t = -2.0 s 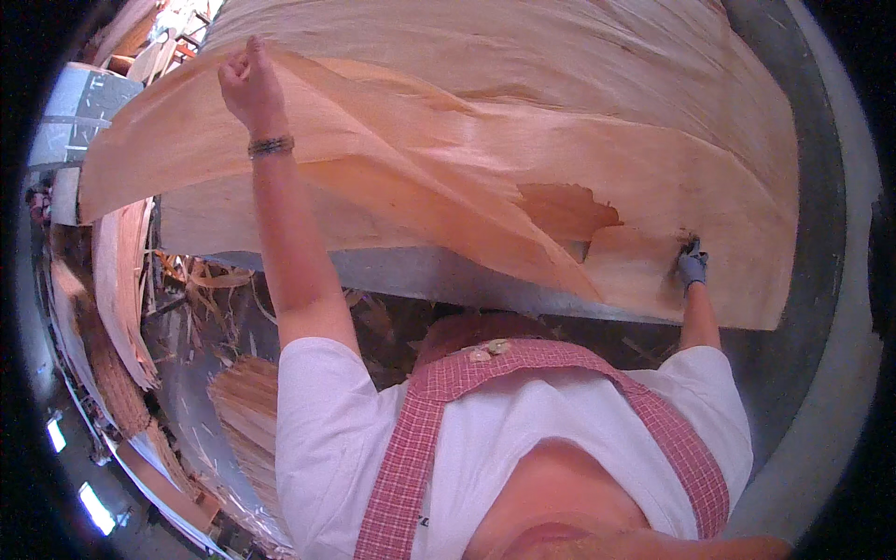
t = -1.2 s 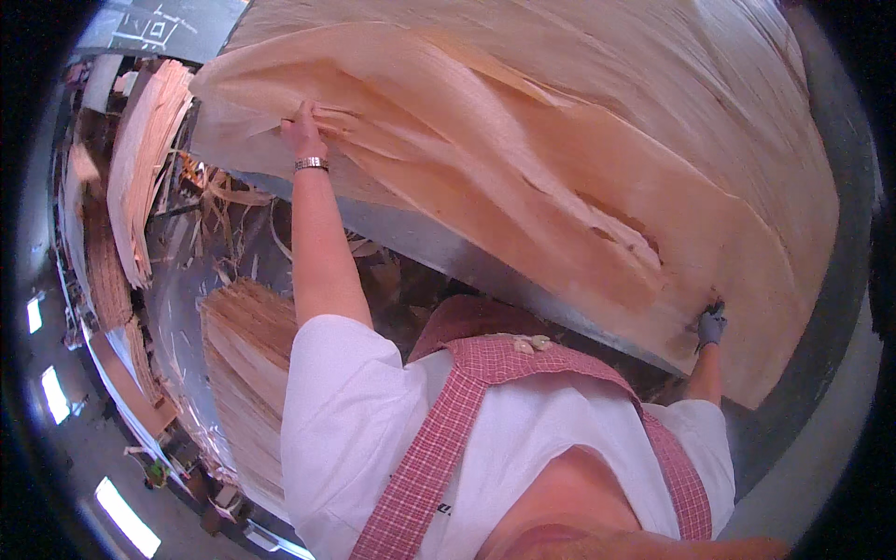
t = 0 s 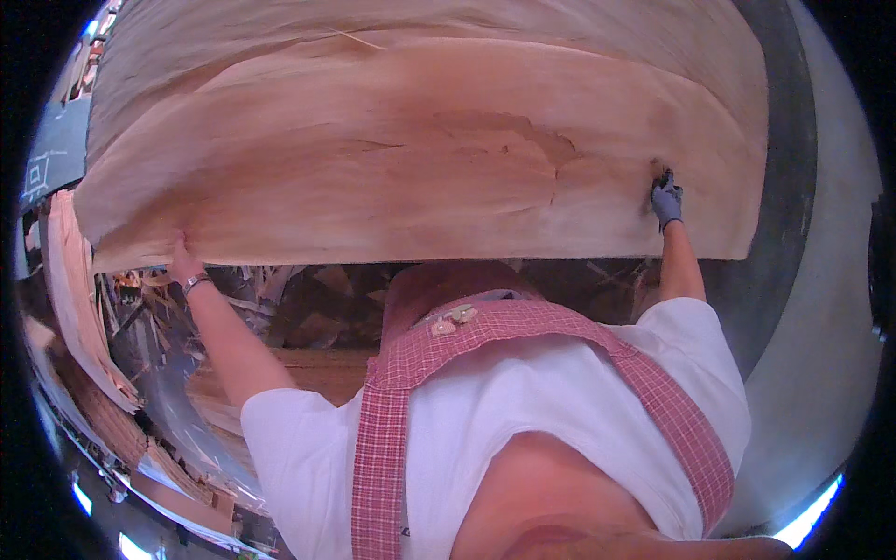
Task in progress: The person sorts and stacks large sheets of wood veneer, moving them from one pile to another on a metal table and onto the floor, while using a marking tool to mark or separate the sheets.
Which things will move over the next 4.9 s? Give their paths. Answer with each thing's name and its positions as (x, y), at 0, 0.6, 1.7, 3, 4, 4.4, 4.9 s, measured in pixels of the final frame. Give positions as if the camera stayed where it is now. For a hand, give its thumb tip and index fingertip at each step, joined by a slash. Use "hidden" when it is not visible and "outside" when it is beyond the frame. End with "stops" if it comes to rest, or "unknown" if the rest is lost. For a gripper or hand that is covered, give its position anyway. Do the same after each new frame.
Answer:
long thin veneer sheet: (434, 161) (357, 171) (428, 120) stops
small utility knife: (665, 178) (662, 176) (467, 95) (131, 238) (331, 181) (413, 173) (482, 154)
left hand: (174, 242)/(176, 254) (183, 248)/(164, 274) (142, 226)/(121, 242) (114, 256)/(102, 262) (253, 217)/(224, 188) (350, 199)/(329, 168) (435, 201)/(405, 156)
right hand: (654, 173)/(667, 161) (650, 165)/(658, 155) (467, 111)/(463, 89) (139, 235)/(130, 228) (342, 194)/(323, 182) (434, 185)/(420, 176) (494, 166)/(476, 158)

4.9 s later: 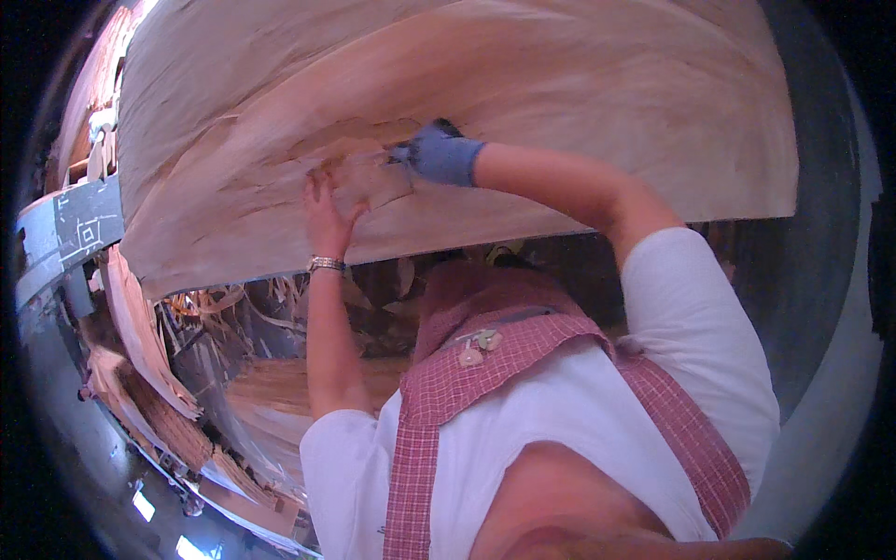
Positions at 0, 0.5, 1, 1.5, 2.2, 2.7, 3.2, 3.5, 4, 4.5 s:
narrow veneer offcut strip: hidden hidden hidden hidden hidden hidden (645, 6) (658, 7) outside hidden
small utility knife: (399, 151) (474, 129) (572, 93) (668, 91) (762, 129) (712, 45) (707, 5) outside hidden hidden
left hand: (365, 205)/(326, 169) (461, 174)/(423, 130) (467, 171)/(442, 117) (615, 109)/(606, 72) (620, 124)/(622, 79) (618, 125)/(612, 80) (622, 123)/(594, 88) (584, 80)/(544, 73) (207, 134)/(222, 89) (124, 22)/(134, 7)
right hand: (413, 161)/(396, 156) (484, 139)/(465, 138) (586, 101)/(566, 96) (678, 102)/(664, 94) (768, 134)/(761, 127) (722, 58)/(719, 42) (705, 7)/outside outside (805, 92)/(804, 77) (782, 164)/(782, 145)

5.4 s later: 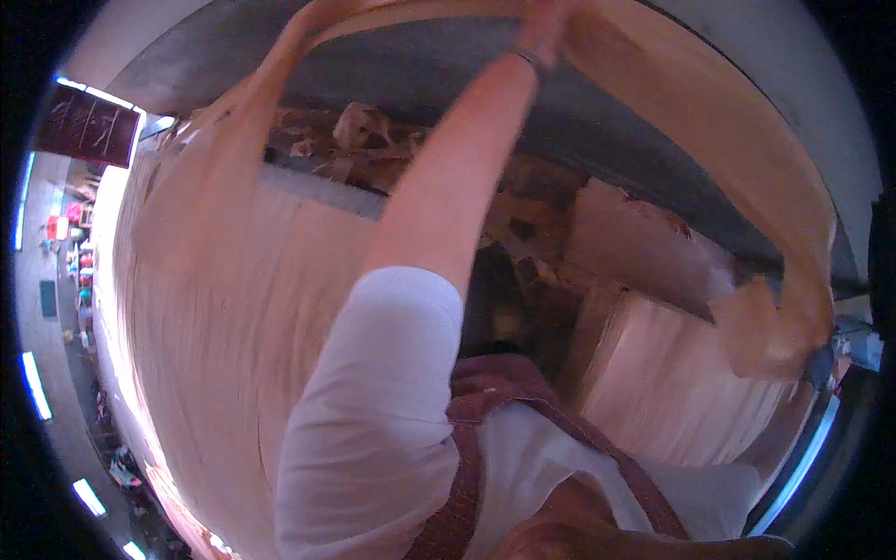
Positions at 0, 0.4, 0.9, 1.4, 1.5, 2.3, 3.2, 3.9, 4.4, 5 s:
narrow veneer offcut strip: (616, 42) (657, 138) (547, 155) (372, 143) stops
small utility knife: hidden hidden hidden outside hidden hidden outside (206, 102) (257, 142) (262, 135)
white paper tape strip: hidden hidden hidden hidden hidden hidden outside (222, 127) (244, 146) (246, 121)
left hand: (573, 18)/(578, 3) (590, 237)/(606, 221) (367, 153)/(359, 146) (369, 228)/(354, 234) (360, 231)/(348, 238) (187, 95)/(180, 102) (198, 3)/(209, 11) (253, 147)/(259, 146) (257, 160)/(265, 162) (489, 177)/(497, 189)
right hand: (820, 339)/(826, 332) (823, 315)/(826, 305) (602, 94)/(591, 90) outside unknown

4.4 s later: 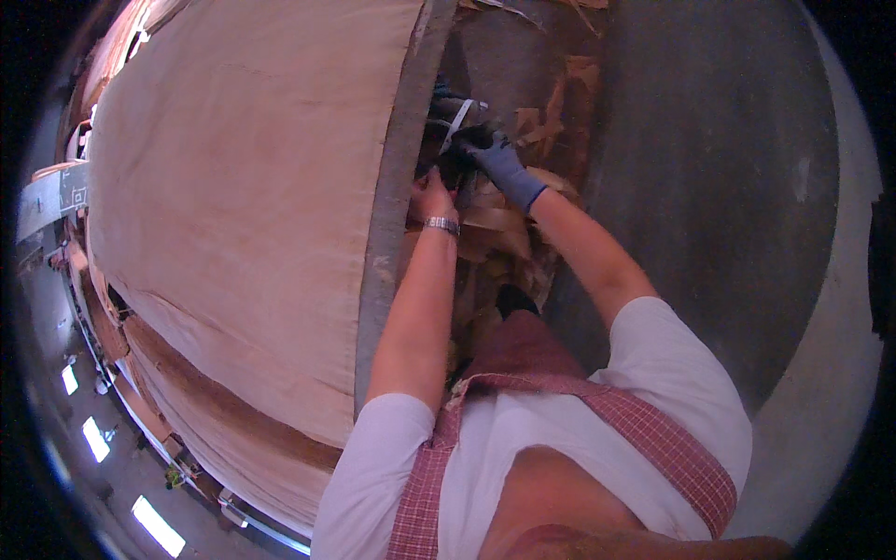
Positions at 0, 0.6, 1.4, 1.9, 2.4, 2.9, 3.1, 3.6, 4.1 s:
small utility knife: (469, 140) (432, 251) (349, 333) (312, 325) (253, 287) (295, 398) (302, 424) (211, 344) (190, 282)
white paper tape strip: (459, 119) (451, 219) (367, 352) (369, 349) (298, 309) (335, 386) (295, 423) (242, 383) (203, 323)
left hand: (429, 168)/(432, 175) (430, 426)/(424, 427) (357, 377)/(343, 374) (385, 383)/(350, 374) (274, 322)/(251, 316) (294, 321)/(272, 307) (280, 336)/(261, 321) (210, 315)/(192, 304) (186, 299)/(178, 286)
right hand: (464, 143)/(473, 128) (431, 273)/(419, 263) (360, 348)/(365, 332) (320, 330)/(318, 322) (261, 301)/(267, 284) (301, 402)/(291, 395) (307, 429)/(303, 424) (212, 350)/(215, 344) (187, 290)/(193, 286)

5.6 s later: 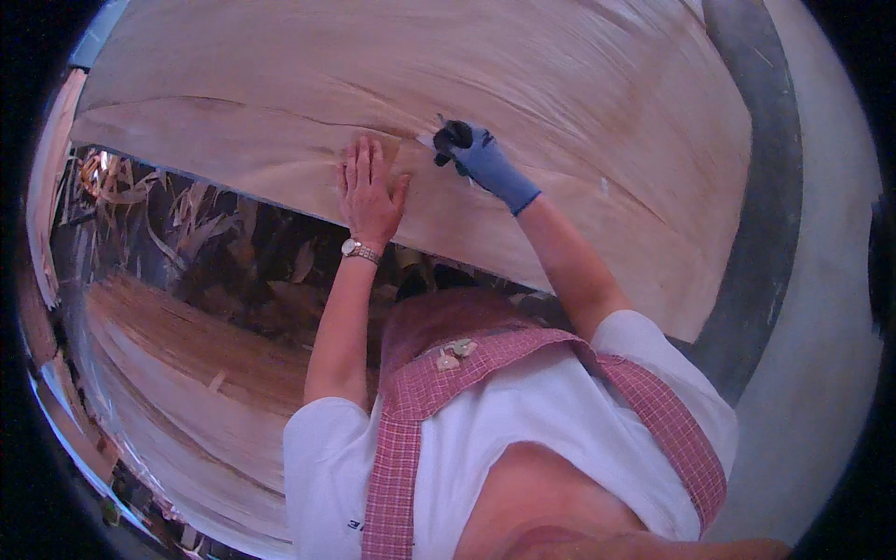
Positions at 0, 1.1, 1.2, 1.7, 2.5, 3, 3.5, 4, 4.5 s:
small utility knife: (448, 129) (449, 160) (454, 167) (432, 131) (305, 84) (231, 62) (200, 82) (109, 77) (89, 92)
white paper tape strip: (469, 179) (435, 171) (431, 173) (458, 207) (400, 146) (277, 96) (207, 122) (121, 87) (94, 94)
left hand: (404, 175)/(377, 139) (425, 185)/(416, 140) (420, 183)/(411, 139) (390, 166)/(405, 132) (319, 139)/(291, 109) (218, 119)/(202, 103) (203, 112)/(179, 92) (92, 114)/(81, 118) (92, 108)/(84, 106)
right hand: (440, 142)/(441, 146) (439, 176)/(439, 167) (438, 175)/(437, 166) (417, 146)/(415, 154) (304, 99)/(320, 84) (224, 76)/(235, 71) (196, 91)/(204, 84) (107, 85)/(112, 83) (88, 99)/(94, 89)

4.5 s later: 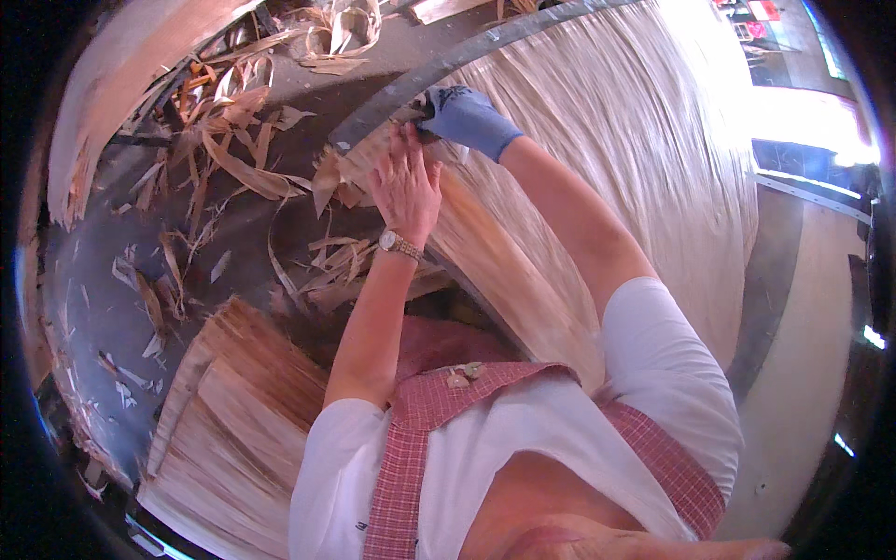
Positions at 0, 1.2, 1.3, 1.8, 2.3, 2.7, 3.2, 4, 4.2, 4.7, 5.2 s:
small utility knife: (424, 106) (531, 239) (524, 242) (613, 364) (610, 413) (607, 412) (516, 185) (515, 195) (382, 235) (225, 386) (213, 387)
white paper tape strip: (455, 147) (526, 252) (519, 250) hidden hidden hidden hidden hidden hidden hidden hidden
left hand: (436, 165)/(415, 131) (515, 278)/(523, 254) (512, 278)/(519, 255) (528, 277)/(536, 249) (517, 271)/(526, 237) (503, 273)/(517, 240) (383, 104)/(402, 72) (481, 65)/(521, 67) (492, 88)/(532, 96) (455, 146)/(490, 171) (450, 135)/(486, 164)
right hand: (423, 122)/(434, 111) (530, 252)/(531, 248) (525, 249)/(530, 244) (611, 361)/(608, 358) (615, 408)/(608, 415) (604, 399)/(601, 407) (518, 199)/(534, 191) (498, 184)/(515, 195) (382, 212)/(390, 241) (207, 380)/(205, 390) (217, 383)/(216, 395)

